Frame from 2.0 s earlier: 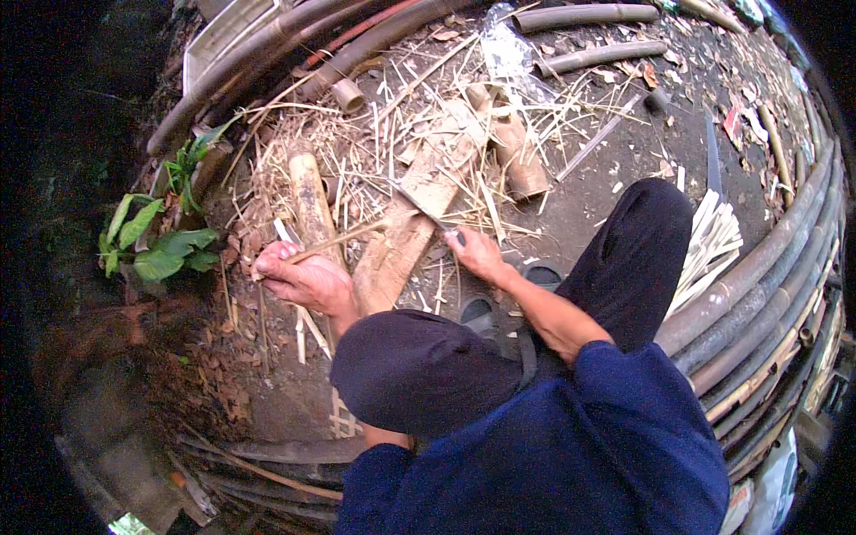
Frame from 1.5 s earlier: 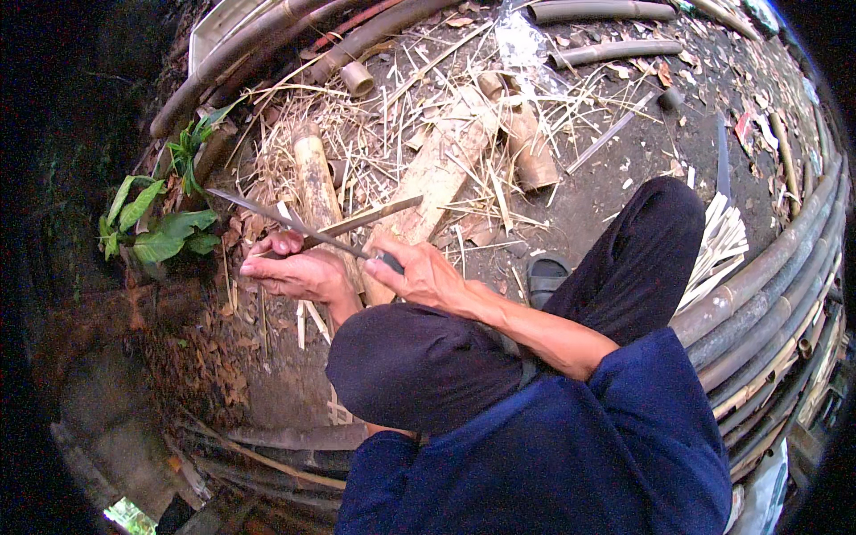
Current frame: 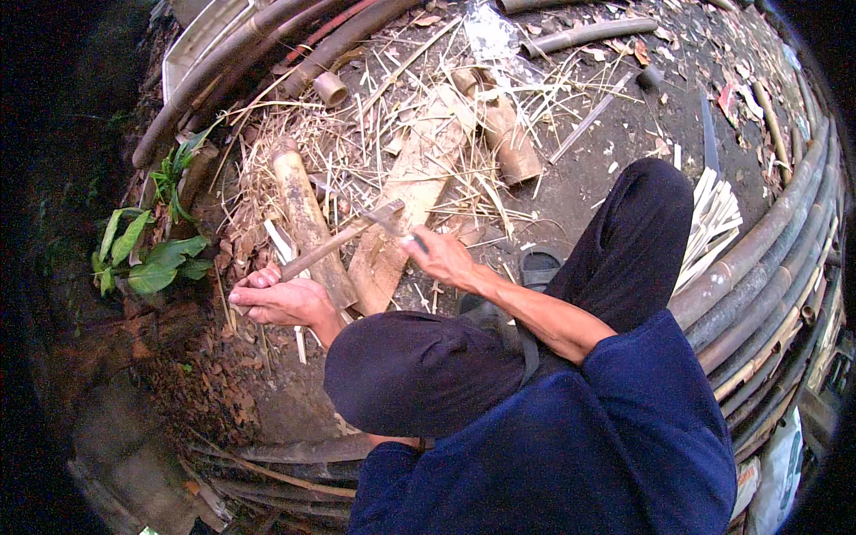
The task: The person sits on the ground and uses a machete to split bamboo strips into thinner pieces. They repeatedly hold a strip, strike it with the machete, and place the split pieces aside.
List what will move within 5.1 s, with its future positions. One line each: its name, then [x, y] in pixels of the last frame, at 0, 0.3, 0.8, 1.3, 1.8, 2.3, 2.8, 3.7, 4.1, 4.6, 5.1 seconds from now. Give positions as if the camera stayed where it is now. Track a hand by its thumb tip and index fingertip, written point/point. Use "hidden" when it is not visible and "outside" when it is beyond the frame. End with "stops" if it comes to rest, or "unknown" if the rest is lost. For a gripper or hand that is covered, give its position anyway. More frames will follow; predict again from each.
machete with black handle: [385, 225] [377, 227] [388, 220] [417, 200] [377, 233] [323, 268] [374, 222] [397, 201] [420, 209] [343, 251] [409, 208]
flat bamboo strip: [328, 247] [333, 250] [333, 251] [323, 239] [324, 250] [325, 262] [333, 248] [344, 227] [334, 231] [347, 239] [313, 235]
left hand: [226, 299]/[256, 285] [242, 306]/[269, 297] [254, 296]/[285, 287] [221, 296]/[235, 274] [215, 294]/[234, 273] [233, 308]/[268, 291] [234, 281]/[252, 259] [242, 250]/[259, 229] [227, 261]/[263, 255] [232, 291]/[272, 288] [335, 229]/[314, 223]
right hand: [405, 246]/[413, 240] [398, 252]/[404, 245] [409, 238]/[421, 234] [439, 226]/[444, 232] [403, 254]/[414, 247] [388, 286]/[399, 274] [412, 251]/[424, 248] [422, 226]/[430, 225] [439, 233]/[450, 234] [402, 263]/[415, 259] [441, 231]/[440, 232]

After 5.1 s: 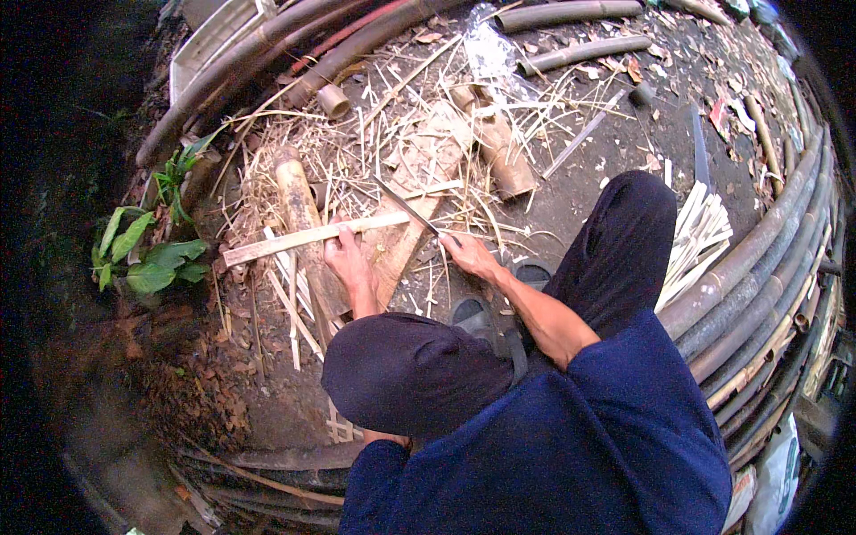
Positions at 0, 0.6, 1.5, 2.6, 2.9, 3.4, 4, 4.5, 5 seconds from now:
machete with black handle: [415, 214] [427, 206] [429, 211] [336, 245] [369, 242] [342, 243] [415, 212] [403, 219] [402, 212]
flat bamboo strip: [321, 233] [328, 221] [339, 227] [346, 247] [355, 243] [351, 244] stops
left hand: [343, 228]/[323, 221] [331, 218]/[332, 219] [242, 256]/[271, 232] [280, 264]/[280, 258] [281, 263]/[283, 256] [281, 271]/[284, 263] [277, 262]/[292, 256] [263, 275]/[284, 274] [260, 278]/[284, 275]
right hand: [444, 238]/[442, 239] [448, 231]/[459, 237] [449, 238]/[455, 237] [380, 277]/[387, 263] [407, 271]/[413, 256] [394, 278]/[401, 269] [433, 234]/[440, 232] [424, 237]/[433, 243] [428, 235]/[437, 235]

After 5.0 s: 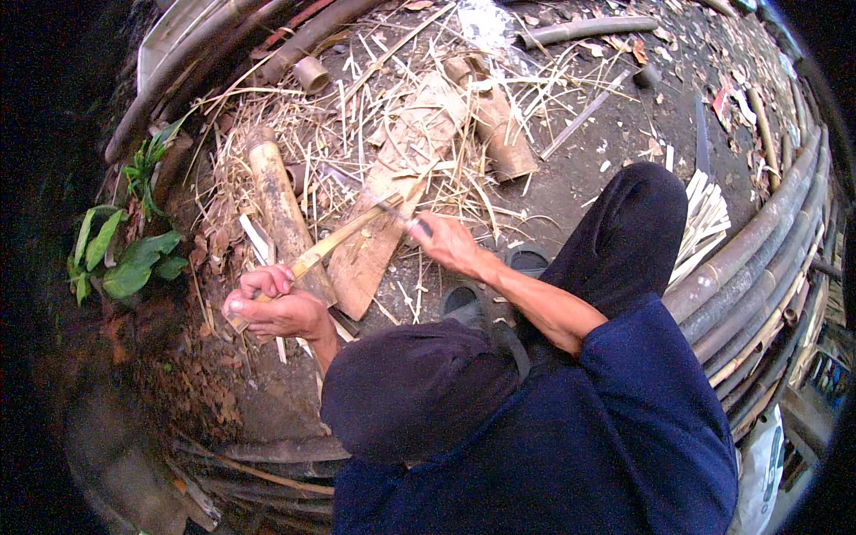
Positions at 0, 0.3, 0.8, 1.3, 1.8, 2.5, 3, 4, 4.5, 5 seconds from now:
machete with black handle: [380, 203] [385, 202] [328, 233] [365, 213] [379, 199] [400, 198] [416, 160] [314, 218] [325, 209] [313, 219]
flat bamboo strip: [324, 247] [318, 246] [305, 244] [308, 244] [308, 239] [316, 268] [274, 206] [337, 217] [344, 213] [343, 211]
left hand: [229, 307]/[255, 297] [226, 294]/[247, 273] [199, 289]/[230, 275] [196, 292]/[230, 275] [209, 281]/[232, 268] [230, 328]/[257, 272] [297, 210]/[284, 192] [324, 223]/[361, 220] [332, 215]/[367, 210] [329, 218]/[364, 214]
right hand: [410, 228]/[420, 226] [423, 232]/[432, 230] [380, 256]/[390, 250] [397, 242]/[405, 231] [400, 241]/[414, 242] [433, 220]/[439, 231] [445, 196]/[452, 206] [421, 292]/[393, 246] [421, 285]/[393, 241] [418, 289]/[390, 237]

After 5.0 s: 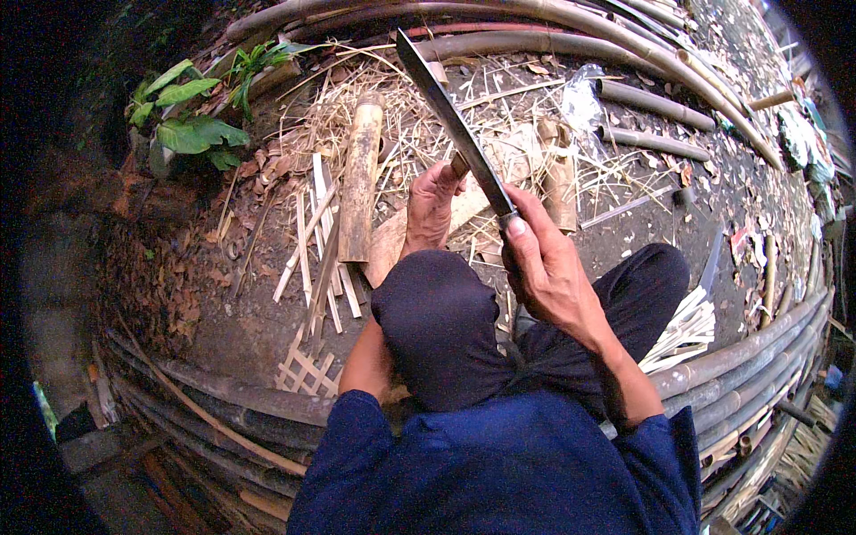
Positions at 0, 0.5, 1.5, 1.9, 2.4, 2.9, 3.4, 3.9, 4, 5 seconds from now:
machete with black handle: [468, 147] [475, 130] [460, 123] [478, 134] [466, 144] [493, 124] [522, 115] [522, 115] [519, 114] [496, 146]
flat bamboo strip: [455, 170] [466, 156] [457, 153] [475, 154] [462, 132] [483, 146] [511, 116] [512, 116] [509, 114] [518, 113]
left hand: [448, 167]/[463, 183] [458, 149]/[471, 161] [454, 200]/[426, 165] [399, 176]/[396, 164] [483, 133]/[455, 98] [507, 86]/[492, 78] [545, 79]/[529, 74] [548, 79]/[528, 76] [544, 79]/[523, 76] [538, 80]/[517, 79]
right hand: [516, 223]/[506, 188] [514, 218]/[509, 178] [497, 200]/[493, 170] [509, 199]/[504, 171] [494, 195]/[487, 170] [507, 164]/[513, 155] [531, 152]/[533, 143] [539, 151]/[541, 138] [538, 150]/[542, 137] [511, 182]/[515, 169]

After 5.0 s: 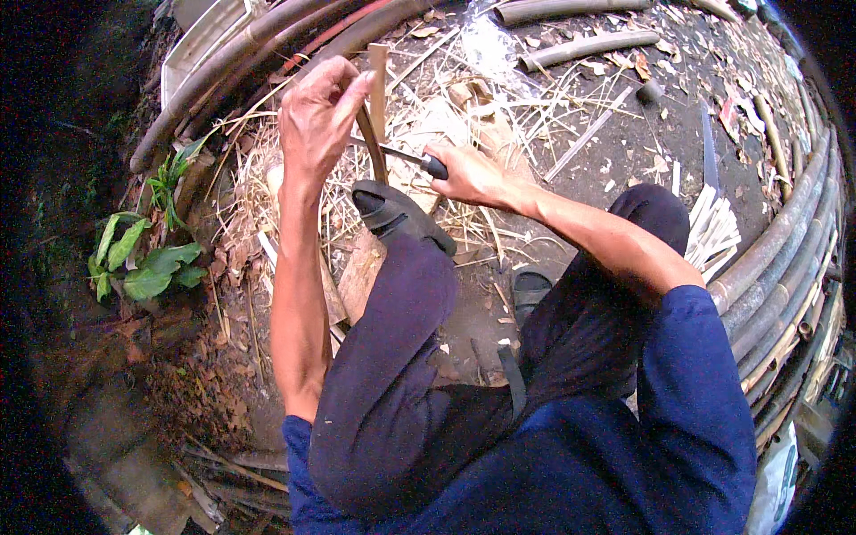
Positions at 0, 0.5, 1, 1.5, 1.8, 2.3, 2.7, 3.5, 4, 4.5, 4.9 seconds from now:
machete with black handle: [399, 154] [381, 177] [365, 117] [372, 191] [359, 83] [349, 135] [363, 230] [332, 240] [286, 248] [353, 232] [291, 190]
flat bamboo strip: [374, 127] [351, 142] [352, 154] [364, 140] [490, 56] [482, 91] [360, 181] [293, 268] [303, 265] [309, 249] [299, 244]
left hand: [372, 77]/[353, 89] [338, 95]/[326, 109] [345, 106]/[328, 105] [357, 115]/[343, 82] [233, 240]/[188, 202] [295, 342]/[285, 326] [292, 339]/[227, 279] [201, 306]/[220, 275] [231, 271]/[245, 260] [234, 255]/[258, 248] [241, 251]/[271, 257]
right hand: [433, 183]/[431, 165] [425, 205]/[425, 196] [392, 159]/[396, 144] [405, 230]/[402, 215] [390, 175]/[389, 143] [391, 210]/[395, 195] [398, 262]/[401, 247] [378, 281]/[377, 258] [354, 298]/[349, 270] [384, 270]/[386, 256] [361, 269]/[364, 253]

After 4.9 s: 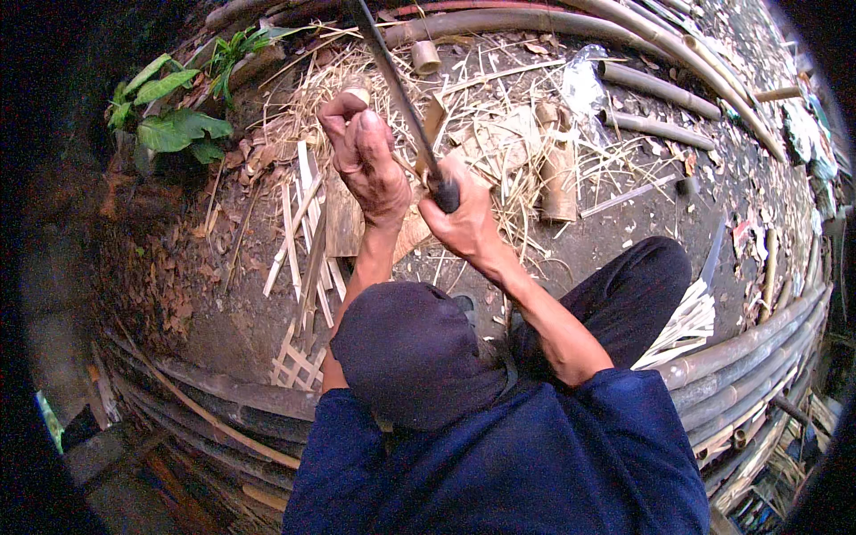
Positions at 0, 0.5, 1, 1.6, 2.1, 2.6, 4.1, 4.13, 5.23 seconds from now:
machete with black handle: [405, 104] [401, 113] [405, 111] [422, 117] [373, 130] [398, 198] [406, 211] [405, 207] [427, 193]
flat bamboo strip: [425, 144] [407, 156] [412, 161] [394, 194] [394, 198] [406, 189] [403, 202] [403, 200] [453, 136]
left hand: [367, 117]/[383, 142] [338, 128]/[361, 137] [344, 125]/[368, 140] [317, 166]/[323, 164] [311, 190]/[318, 186] [314, 176]/[338, 190] [319, 195]/[329, 188] [322, 193]/[332, 185] [463, 132]/[469, 121]
right hand: [430, 205]/[436, 193] [415, 199]/[419, 179] [418, 197]/[426, 178] [410, 220]/[419, 190] [401, 237]/[405, 209] [425, 251]/[432, 242] [429, 265]/[437, 253] [430, 264]/[438, 251] [459, 229]/[460, 218]

